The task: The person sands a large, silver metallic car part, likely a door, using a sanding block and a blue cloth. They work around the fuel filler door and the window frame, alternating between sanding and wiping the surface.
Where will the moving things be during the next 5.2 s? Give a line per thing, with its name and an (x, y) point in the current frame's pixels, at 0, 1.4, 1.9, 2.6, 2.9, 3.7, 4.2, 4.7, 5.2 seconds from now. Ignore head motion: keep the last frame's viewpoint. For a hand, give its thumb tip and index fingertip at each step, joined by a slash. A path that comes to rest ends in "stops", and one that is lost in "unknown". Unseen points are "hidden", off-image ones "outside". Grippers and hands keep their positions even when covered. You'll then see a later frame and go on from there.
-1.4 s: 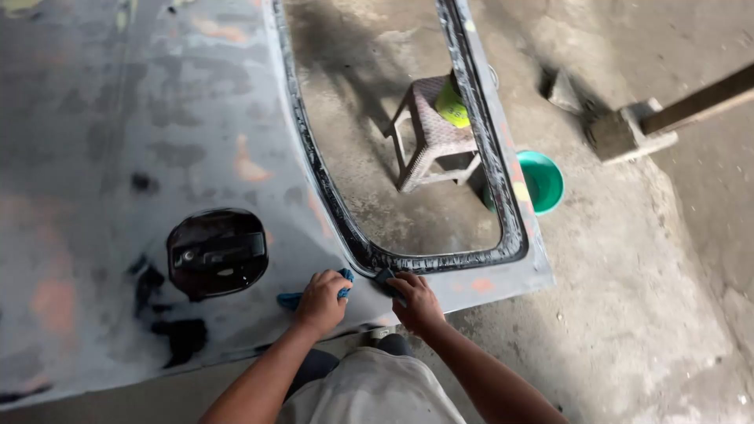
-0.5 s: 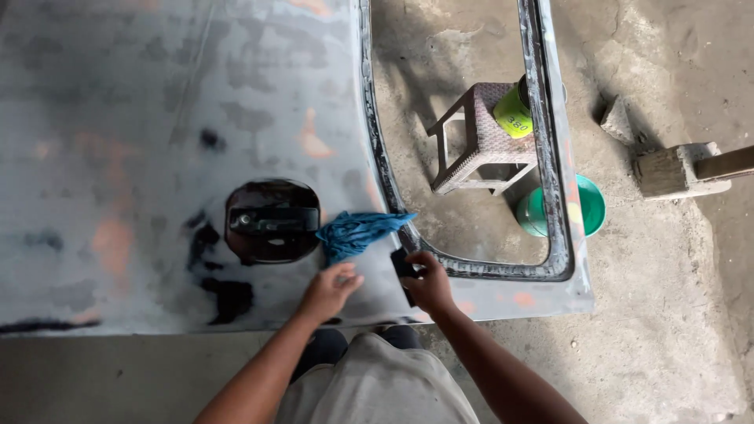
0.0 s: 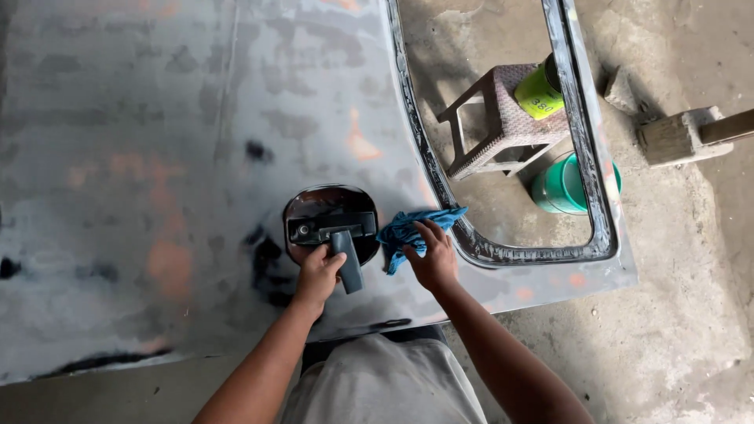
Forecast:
blue cloth: (412, 232) (375, 153) (374, 123) (390, 117) (393, 116) (396, 120) stops
dark sanding block: (346, 260) (350, 206) (316, 160) (276, 130) (322, 144) (319, 122) (282, 100) (324, 124) (344, 157)
left hand: (342, 253)/(343, 245) (350, 201)/(336, 182) (318, 169)/(319, 152) (321, 156)/(293, 125) (353, 184)/(344, 144) (349, 156)/(336, 121) (329, 119)/(299, 91) (352, 149)/(326, 114) (362, 187)/(353, 154)
right hand: (407, 246)/(414, 223) (369, 178)/(369, 146) (361, 145)/(367, 119) (374, 136)/(384, 116) (375, 136)/(387, 115) (376, 139)/(389, 117) stops

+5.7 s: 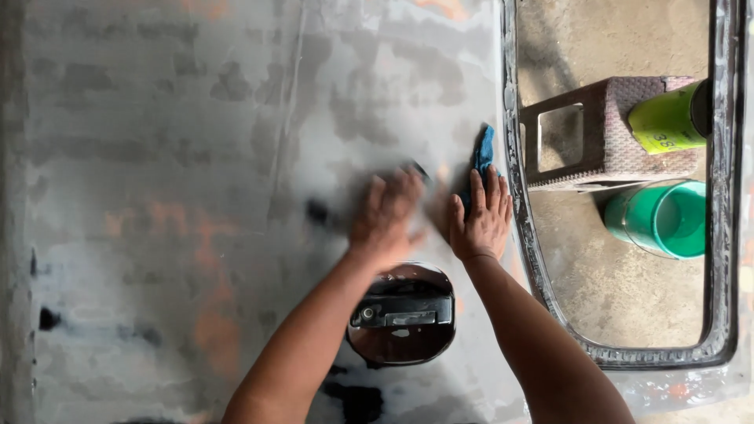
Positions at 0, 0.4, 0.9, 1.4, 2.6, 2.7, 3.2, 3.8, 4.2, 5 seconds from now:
blue cloth: (479, 165) (481, 165) (480, 164) (484, 165) (421, 132) (386, 113) (324, 193) (376, 177) (379, 173) (384, 171)
dark sanding block: (406, 185) (404, 173) (301, 181) (309, 187) (250, 252) (231, 255) (220, 249) (306, 235) (313, 215) (332, 185)
left hand: (425, 231)/(418, 180) (426, 219)/(415, 171) (367, 206)/(336, 171) (361, 210)/(318, 176) (308, 270)/(269, 239) (269, 267)/(227, 245) (266, 273)/(229, 239) (313, 266)/(306, 216) (322, 259)/(326, 213) (336, 237)/(345, 197)
right hand: (454, 197)/(475, 169) (455, 197)/(477, 169) (457, 197)/(478, 169) (460, 195)/(482, 167) (396, 157)/(419, 121) (358, 147)/(376, 108) (329, 215)/(325, 191) (350, 192)/(375, 164) stops

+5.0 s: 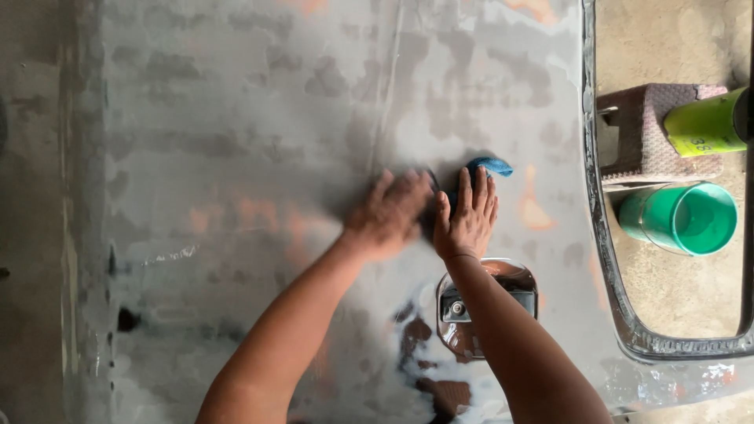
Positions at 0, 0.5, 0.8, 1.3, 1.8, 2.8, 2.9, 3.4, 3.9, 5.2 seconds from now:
blue cloth: (474, 178) (473, 179) (475, 179) (471, 181) (474, 183) (344, 333) (385, 264) (509, 181) (512, 182) (518, 176)
dark sanding block: (416, 190) (361, 131) (414, 220) (409, 243) (419, 276) (244, 275) (257, 271) (334, 214) (432, 215) (438, 153)
left hand: (420, 241)/(428, 202) (388, 164)/(367, 125) (414, 251)/(417, 197) (410, 272)/(411, 225) (417, 316)/(423, 268) (278, 291)/(246, 266) (293, 290)/(261, 262) (378, 244)/(347, 210) (450, 258)/(439, 209) (463, 193)/(443, 148)
right hand: (441, 194)/(465, 170) (442, 195)/(467, 171) (441, 194)/(466, 171) (439, 197)/(463, 173) (437, 199)/(463, 174) (339, 357)/(313, 335) (400, 282)/(382, 254) (483, 208)/(501, 178) (485, 211)/(504, 180) (495, 208)/(509, 176)

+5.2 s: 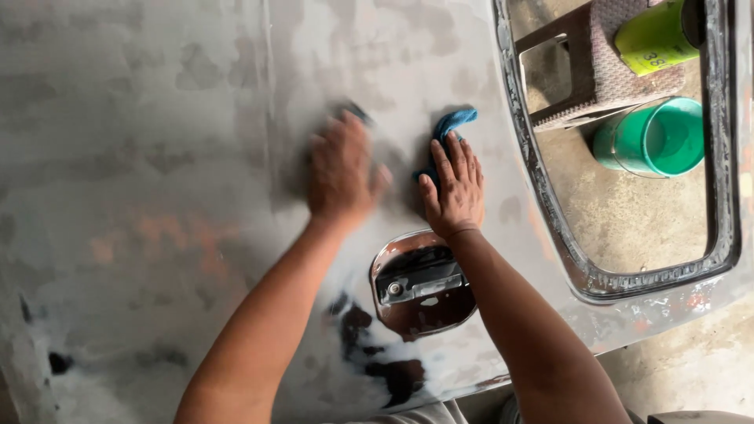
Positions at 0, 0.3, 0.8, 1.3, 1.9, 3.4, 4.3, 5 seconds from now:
blue cloth: (443, 139) (444, 139) (439, 133) (321, 185) (420, 154) (489, 327) (535, 364) (517, 358)
dark sanding block: (350, 126) (315, 78) (317, 174) (293, 287) (297, 302) (321, 333) (435, 338) (360, 357)
left hand: (386, 167)/(355, 120) (373, 122)/(345, 79) (357, 218)/(325, 173) (332, 316)/(302, 284) (331, 334)/(306, 302) (364, 343)/(330, 324) (459, 357)/(446, 327) (400, 364)/(360, 347)
right hand: (423, 178)/(435, 141) (420, 177)/(440, 141) (416, 169)/(431, 129) (317, 243)/(308, 204) (392, 188)/(403, 149) (474, 363)/(484, 323) (554, 357)/(554, 347) (588, 345)/(579, 326)

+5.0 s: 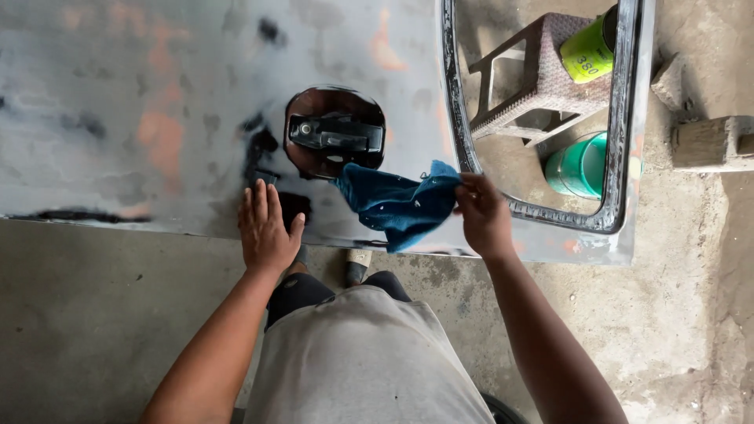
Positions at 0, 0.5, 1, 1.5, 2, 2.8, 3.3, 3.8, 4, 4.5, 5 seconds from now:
blue cloth: (398, 203) (341, 202) (413, 166) (486, 218) (427, 215) (331, 205) (315, 209) (284, 183) (275, 160) (274, 141) (274, 135)
dark sanding block: (266, 192) (267, 191) (278, 190) (406, 223) (361, 219) (172, 185) (167, 179) (207, 159) (118, 133) (121, 135) (119, 115)
left hand: (301, 215)/(269, 185) (297, 214)/(270, 187) (314, 220)/(285, 189) (416, 263)/(414, 223) (383, 252)/(375, 210) (202, 216)/(181, 181) (192, 212)/(174, 174) (223, 200)/(210, 157) (170, 149)/(130, 125) (169, 143)/(128, 127) (165, 131)/(128, 109)
right hand: (457, 191)/(454, 180) (325, 210)/(341, 170) (383, 166)/(408, 136) (465, 214)/(493, 191) (400, 219)/(419, 190) (298, 203)/(322, 170) (284, 206)/(308, 173) (260, 197)/(268, 158) (254, 179)/(256, 142) (251, 158)/(256, 122) (254, 150)/(263, 112)

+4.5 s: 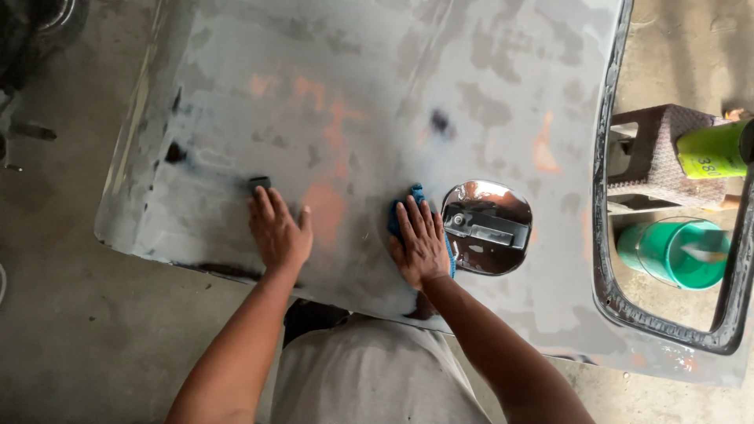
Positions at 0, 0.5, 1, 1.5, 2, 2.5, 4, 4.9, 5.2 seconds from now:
blue cloth: (418, 226) (421, 223) (435, 162) (364, 201) (463, 144) (467, 139) (472, 140) (323, 233) (386, 207)
dark sanding block: (263, 196) (265, 177) (249, 194) (216, 184) (352, 149) (385, 98) (329, 136) (177, 195) (293, 220)
left hand: (306, 207)/(269, 187) (306, 197)/(273, 170) (280, 229)/(259, 192) (254, 219)/(224, 183) (358, 194)/(359, 151) (394, 145)/(387, 98) (322, 148)/(303, 125) (211, 228)/(186, 194) (302, 270)/(298, 224)
right hand: (392, 240)/(401, 203) (397, 234)/(413, 197) (406, 157)/(437, 130) (353, 213)/(348, 182) (441, 147)/(473, 126) (450, 141)/(474, 124) (456, 144)/(480, 122) (311, 248)/(303, 219) (359, 207)/(382, 177)

